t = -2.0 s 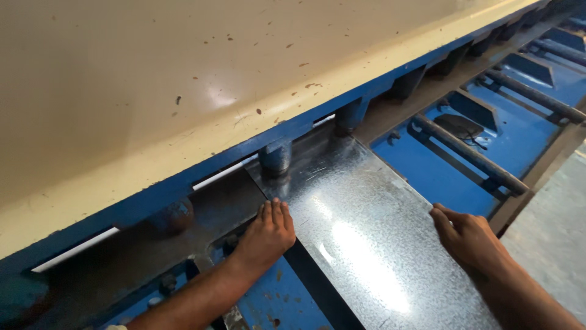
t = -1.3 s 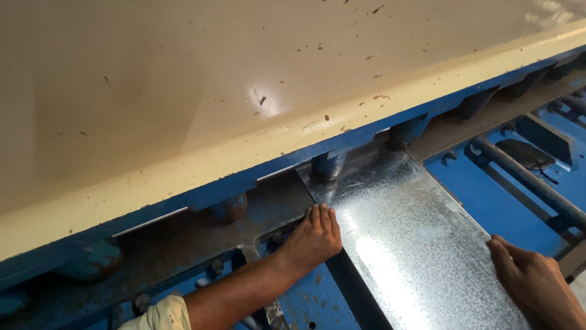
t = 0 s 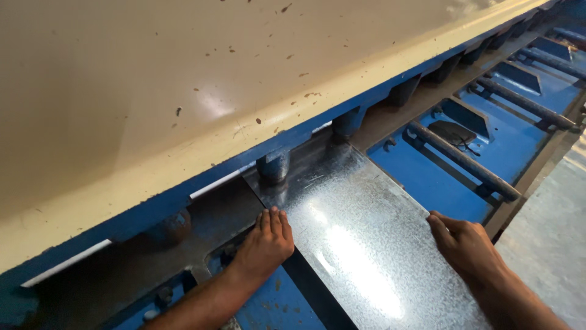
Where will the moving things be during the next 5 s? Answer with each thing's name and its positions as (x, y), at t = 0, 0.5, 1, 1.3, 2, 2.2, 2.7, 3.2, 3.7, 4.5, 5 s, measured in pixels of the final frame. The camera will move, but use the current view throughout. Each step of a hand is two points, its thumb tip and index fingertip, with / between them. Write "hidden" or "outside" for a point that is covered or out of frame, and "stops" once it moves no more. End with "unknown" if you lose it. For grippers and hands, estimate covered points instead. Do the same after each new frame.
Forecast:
galvanized steel sheet: (368, 248) (373, 248) (376, 244) (375, 247) (370, 254) (371, 254) (377, 259) (378, 252) (383, 241) stops
left hand: (277, 229)/(280, 211) (280, 225)/(281, 209) (275, 230)/(277, 219) (276, 225)/(274, 231) (276, 225)/(275, 229) (283, 229)/(282, 223) (293, 243)/(296, 235) (277, 226)/(276, 217) (272, 221)/(273, 201) (269, 219)/(269, 200) (267, 219)/(267, 201)
right hand: (432, 221)/(433, 219) (435, 219)/(436, 216) (433, 219)/(436, 218) (433, 219)/(435, 218) (429, 219)/(428, 216) (432, 217)/(440, 201) (381, 172)/(409, 142) (431, 206)/(441, 186) (458, 237)/(457, 223) (452, 234)/(451, 222) (450, 235)/(447, 222)

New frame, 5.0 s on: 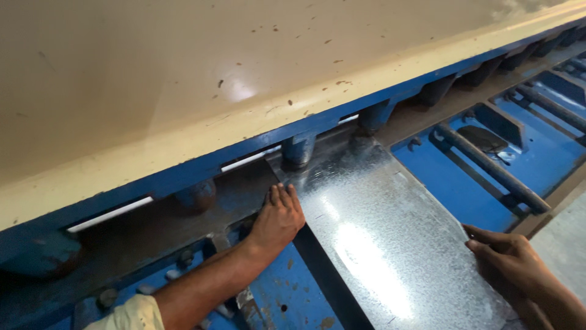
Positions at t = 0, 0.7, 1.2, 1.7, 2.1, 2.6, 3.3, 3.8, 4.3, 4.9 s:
left hand: (285, 203)/(287, 185) (285, 202)/(288, 185) (285, 202)/(288, 185) (288, 203)/(287, 185) (288, 204)/(289, 184) (295, 237)/(300, 209) (304, 266)/(327, 235) (306, 266)/(324, 236) (299, 243)/(318, 218) (298, 228)/(297, 227)
right hand: (469, 243)/(466, 230) (471, 244)/(466, 229) (471, 244)/(466, 229) (469, 242)/(467, 230) (473, 243)/(471, 231) (470, 244)/(468, 232) (469, 241)/(465, 227) (456, 248)/(468, 210) (414, 198)/(438, 159) (467, 241)/(467, 229)

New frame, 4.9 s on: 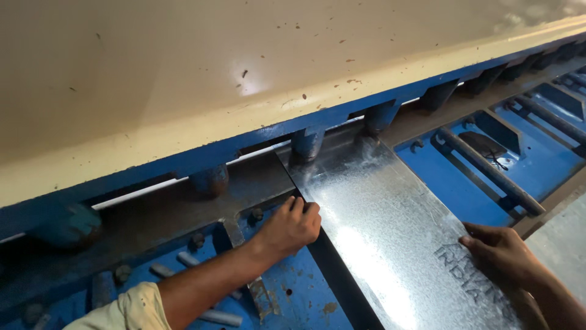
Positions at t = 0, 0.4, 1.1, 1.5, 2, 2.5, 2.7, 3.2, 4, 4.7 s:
left hand: (302, 218)/(301, 216) (295, 193)/(296, 192) (299, 189)/(299, 180) (294, 191)/(297, 185) (295, 192)/(300, 181) (297, 190)/(300, 182) (296, 189)/(298, 185) (296, 190)/(299, 182) (296, 189)/(295, 190) (297, 191)/(297, 189)
right hand: (464, 238)/(464, 227) (450, 220)/(448, 203) (465, 234)/(464, 219) (459, 236)/(457, 223) (461, 237)/(459, 221) (462, 237)/(460, 220) (463, 237)/(459, 221) (464, 236)/(460, 218) (462, 234)/(460, 221) (463, 232)/(458, 224)

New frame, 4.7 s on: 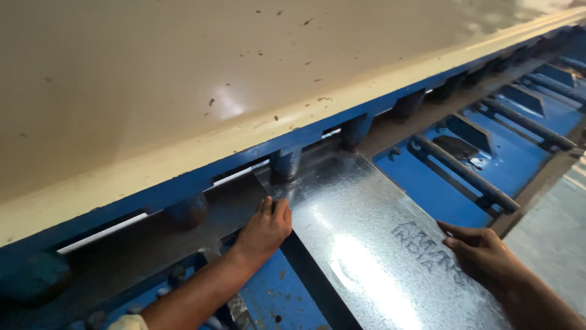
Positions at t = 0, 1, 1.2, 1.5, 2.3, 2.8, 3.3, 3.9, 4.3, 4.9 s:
left hand: (279, 211)/(278, 209) (280, 235)/(287, 214) (279, 237)/(287, 213) (278, 235)/(287, 213) (281, 233)/(290, 213) (297, 250)/(310, 232) (292, 240)/(293, 235) (276, 220)/(275, 203) stops
right hand: (443, 237)/(438, 229) (448, 241)/(445, 229) (444, 239)/(445, 227) (445, 240)/(442, 228) (432, 241)/(451, 203) (403, 195)/(421, 161) (445, 238)/(444, 231) (463, 261)/(465, 245) (464, 259)/(460, 247) (460, 259)/(460, 252)

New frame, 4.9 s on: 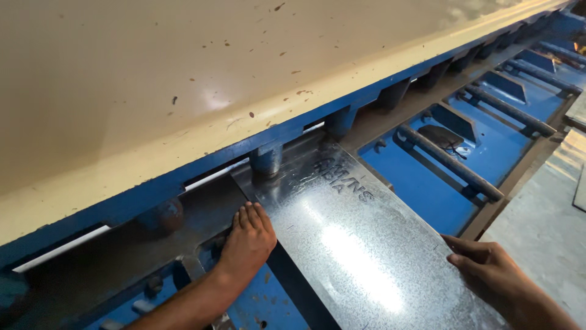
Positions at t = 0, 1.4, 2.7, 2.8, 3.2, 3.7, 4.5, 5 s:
left hand: (257, 222)/(254, 203) (255, 221)/(254, 202) (266, 243)/(266, 222) (274, 258)/(274, 234) (280, 258)/(283, 239) (279, 255)/(281, 239) (260, 221)/(262, 200) (263, 232)/(263, 209)
right hand: (447, 252)/(446, 245) (448, 251)/(446, 239) (445, 251)/(446, 239) (442, 248)/(440, 237) (452, 254)/(449, 243) (444, 251)/(445, 238) (395, 206)/(408, 171) (460, 296)/(452, 250)

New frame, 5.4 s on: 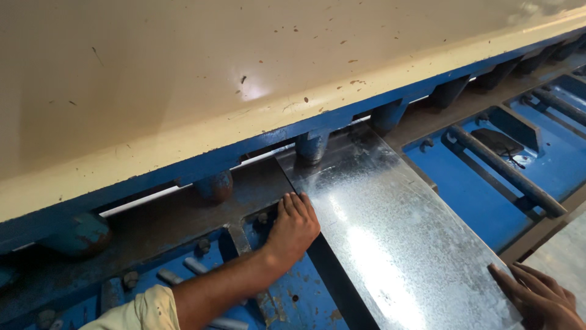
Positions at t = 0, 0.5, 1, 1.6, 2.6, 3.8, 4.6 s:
galvanized steel sheet: (401, 238) (397, 238) (400, 241) (397, 245) (391, 245) (396, 241) (389, 244)
left hand: (300, 211)/(302, 192) (299, 209)/(298, 188) (300, 207)/(300, 187) (302, 206)/(300, 186) (303, 205)/(301, 186) (310, 230)/(313, 210) (311, 228)/(315, 208)
right hand: (502, 299)/(493, 271) (484, 306)/(486, 261) (493, 306)/(487, 261) (490, 322)/(496, 266) (485, 325)/(492, 260) (488, 322)/(494, 262) (482, 323)/(485, 258)

